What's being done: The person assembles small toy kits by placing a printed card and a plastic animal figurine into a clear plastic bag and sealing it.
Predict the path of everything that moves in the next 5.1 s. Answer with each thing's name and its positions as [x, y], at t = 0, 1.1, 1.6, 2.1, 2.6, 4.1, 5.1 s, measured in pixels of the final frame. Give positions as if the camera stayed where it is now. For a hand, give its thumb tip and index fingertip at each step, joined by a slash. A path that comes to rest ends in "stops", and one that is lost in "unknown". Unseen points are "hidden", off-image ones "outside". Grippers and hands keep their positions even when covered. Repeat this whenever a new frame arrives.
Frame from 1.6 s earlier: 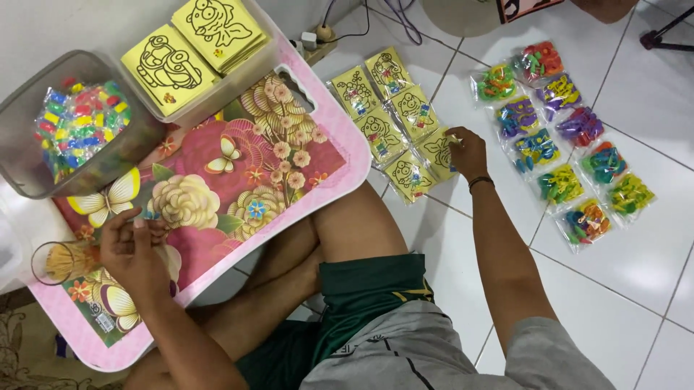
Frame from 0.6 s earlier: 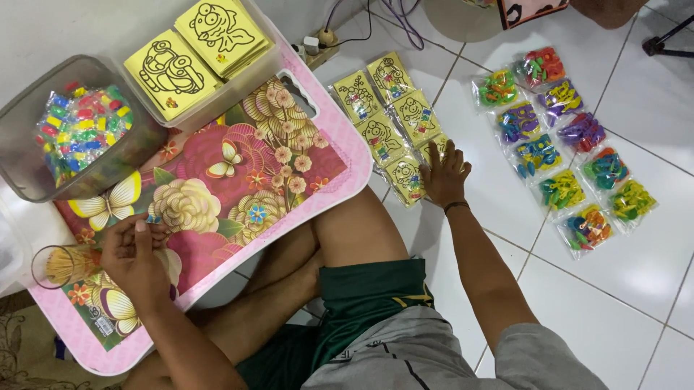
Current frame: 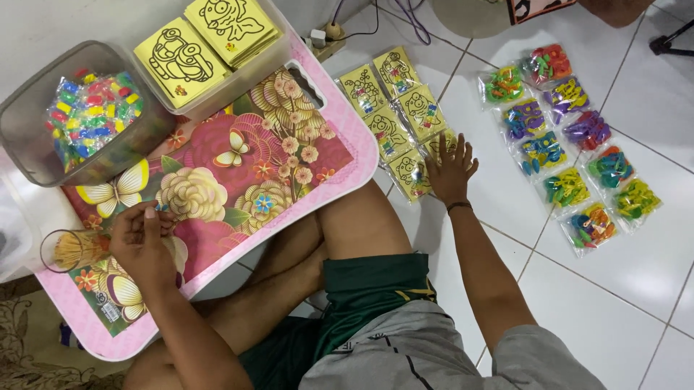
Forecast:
left hand: [150, 211]/[150, 204] [151, 212]/[153, 205] [152, 212]/[154, 205] [151, 212]/[154, 204] [153, 208]/[159, 204] [151, 219]/[155, 214] [127, 227]/[130, 216]
right hand: [426, 158]/[442, 135] [398, 192]/[404, 173] [408, 188]/[416, 168] [422, 183]/[430, 164] [423, 169]/[438, 149] [27, 240]/[4, 222] outside

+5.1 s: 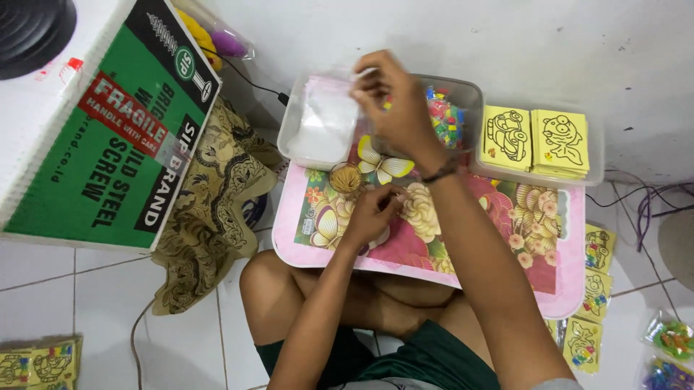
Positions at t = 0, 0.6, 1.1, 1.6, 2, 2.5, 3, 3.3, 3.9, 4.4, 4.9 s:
clear plastic bag: [345, 100] [416, 128] [321, 116] [319, 118] [420, 130] [453, 197] [442, 221] [435, 222] stops
left hand: [401, 201]/[407, 197] [411, 213]/[414, 202] [402, 215]/[400, 215] [402, 209]/[402, 216] [407, 206]/[415, 201] [423, 195]/[429, 196] [433, 217]/[434, 219] [432, 216]/[433, 221] [434, 216]/[433, 213] [433, 229]/[431, 227] [430, 224]/[427, 223]
right hand: [355, 96]/[356, 72] [442, 139]/[451, 126] [317, 121]/[288, 109] [324, 127]/[314, 124] [457, 141]/[479, 115] [460, 242]/[481, 211] [456, 210]/[451, 212] [444, 214]/[445, 210] [437, 219]/[438, 216] [475, 203]/[471, 205] [507, 161]/[508, 117]

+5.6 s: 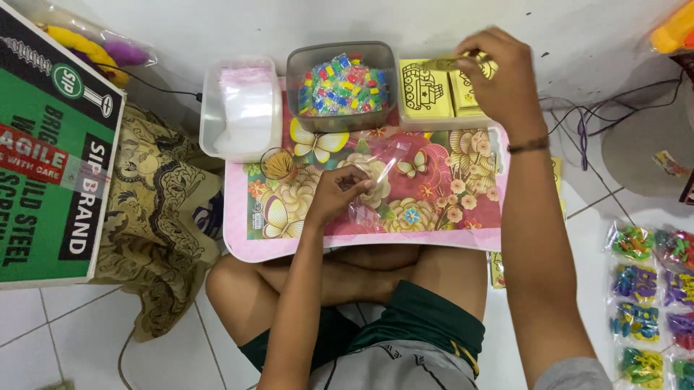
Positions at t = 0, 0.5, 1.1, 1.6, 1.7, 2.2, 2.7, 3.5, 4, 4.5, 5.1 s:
clear plastic bag: [377, 184] [375, 189] [377, 187] [375, 186] [376, 186] [374, 186] [375, 186] [370, 167] [388, 150] [379, 160] [380, 153]
yellow card with car drawing: [447, 63] [431, 128] [424, 115] [409, 133] [408, 135] [406, 142] [393, 154] [407, 142] [387, 149] [367, 161] [370, 154]
left hand: [370, 185]/[368, 185] [374, 186]/[371, 186] [372, 187]/[370, 187] [372, 188]/[371, 187] [371, 187]/[370, 188] [372, 188]/[372, 186] [374, 189]/[372, 186] [313, 161]/[357, 147] [362, 170]/[363, 160] [357, 167]/[355, 154] [352, 164]/[351, 146]
right hand: [458, 62]/[455, 54] [462, 142]/[459, 117] [455, 102]/[458, 107] [434, 118]/[441, 120] [431, 120]/[438, 120] [428, 125]/[429, 120] [411, 134]/[408, 130] [473, 141]/[430, 123] [411, 139]/[418, 130] [399, 150]/[400, 149] [413, 146]/[402, 154]

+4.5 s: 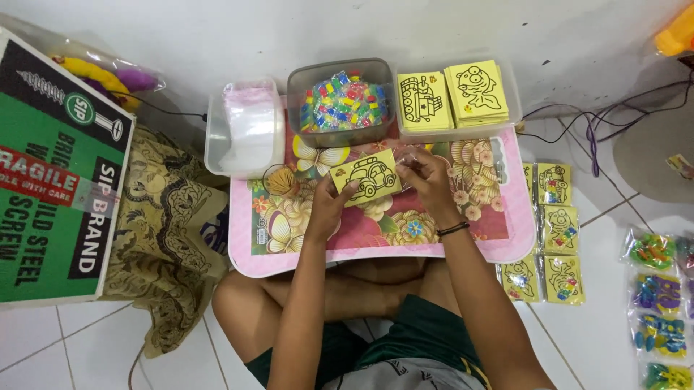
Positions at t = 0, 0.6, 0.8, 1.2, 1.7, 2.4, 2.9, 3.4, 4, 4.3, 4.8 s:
small packet of colorful pieces: hidden hidden hidden hidden hidden hidden [350, 95] [341, 95] [443, 147] [434, 159] [417, 165]
right hand: [396, 166]/[397, 165] [410, 161]/[400, 169] [398, 172]/[400, 160] [394, 171]/[397, 157] [398, 171]/[402, 164] [433, 150]/[426, 161] [355, 100]/[351, 95] [347, 92]/[342, 97] [459, 149]/[453, 140] [442, 160]/[436, 151] [429, 164]/[425, 153]

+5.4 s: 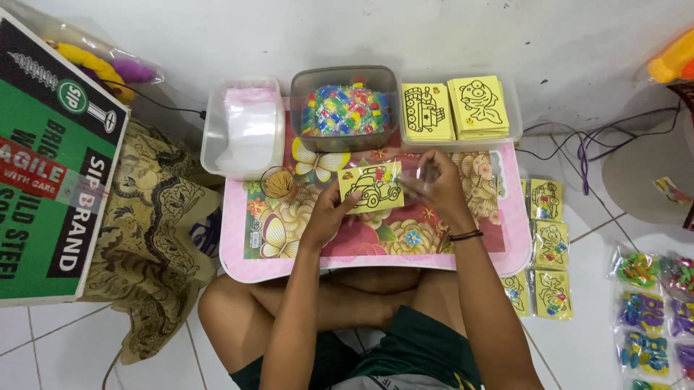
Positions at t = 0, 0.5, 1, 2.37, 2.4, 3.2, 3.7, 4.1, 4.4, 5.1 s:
clear plastic bag: [383, 185] [383, 194] [382, 195] [382, 195] [382, 195] [370, 166] [377, 167] [388, 169] [370, 178] [371, 181]
yellow card with car drawing: [371, 187] [372, 194] [371, 195] [371, 195] [371, 195] [360, 169] [367, 170] [368, 174] [357, 181] [356, 183]
small packet of colorful pieces: [382, 177] [363, 190] [369, 188] [366, 182] [365, 182] [354, 162] [360, 163] [354, 168] [349, 172] [349, 174]
wooden toothpick: hidden hidden hidden hidden hidden hidden [278, 181] [341, 163] [395, 147] [432, 170]
left hand: [357, 193]/[362, 185] [356, 190]/[362, 192] [353, 189]/[361, 194] [353, 190]/[362, 194] [353, 190]/[362, 195] [332, 183]/[332, 165] [337, 185]/[337, 167] [344, 185]/[346, 167] [336, 179]/[342, 168] [334, 181]/[342, 172]
right hand: [400, 181]/[416, 168] [377, 189]/[382, 177] [379, 188]/[378, 177] [381, 188]/[383, 179] [382, 188]/[384, 178] [281, 198]/[281, 182] [286, 197]/[286, 193] [300, 171]/[302, 167] [409, 141]/[410, 141] [449, 167]/[447, 168]

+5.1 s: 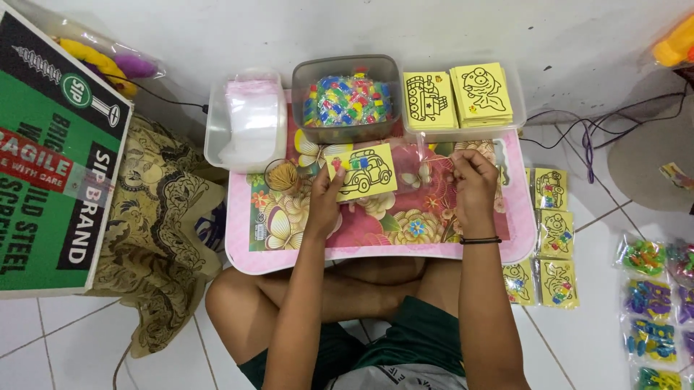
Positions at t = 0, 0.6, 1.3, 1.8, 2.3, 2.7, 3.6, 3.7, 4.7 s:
clear plastic bag: [375, 170] [373, 171] [369, 170] [368, 169] [369, 171] [371, 165] [377, 190] [379, 192] [384, 195]
yellow card with car drawing: [361, 172] [359, 173] [356, 171] [356, 171] [357, 172] [358, 168] [377, 197] [379, 195] [384, 197]
small packet of colorful pieces: [354, 164] [351, 165] [347, 165] [347, 165] [348, 165] [348, 163] [376, 206] [379, 203] [386, 205]
wooden toothpick: [437, 158] [394, 173] [372, 176] hidden hidden hidden hidden hidden hidden
left hand: [338, 170]/[347, 162] [337, 170]/[343, 159] [352, 178]/[343, 162] [353, 177]/[343, 160] [352, 175]/[345, 160] [352, 175]/[345, 159] [359, 177]/[354, 154] [361, 180]/[357, 159] [364, 180]/[360, 160]
right hand: [454, 154]/[452, 155] [400, 169]/[401, 166] [381, 174]/[383, 166] [420, 156]/[393, 155] [432, 165]/[371, 170] [389, 180]/[415, 142] [391, 178]/[392, 159] [390, 177]/[389, 163] [397, 164]/[404, 151]

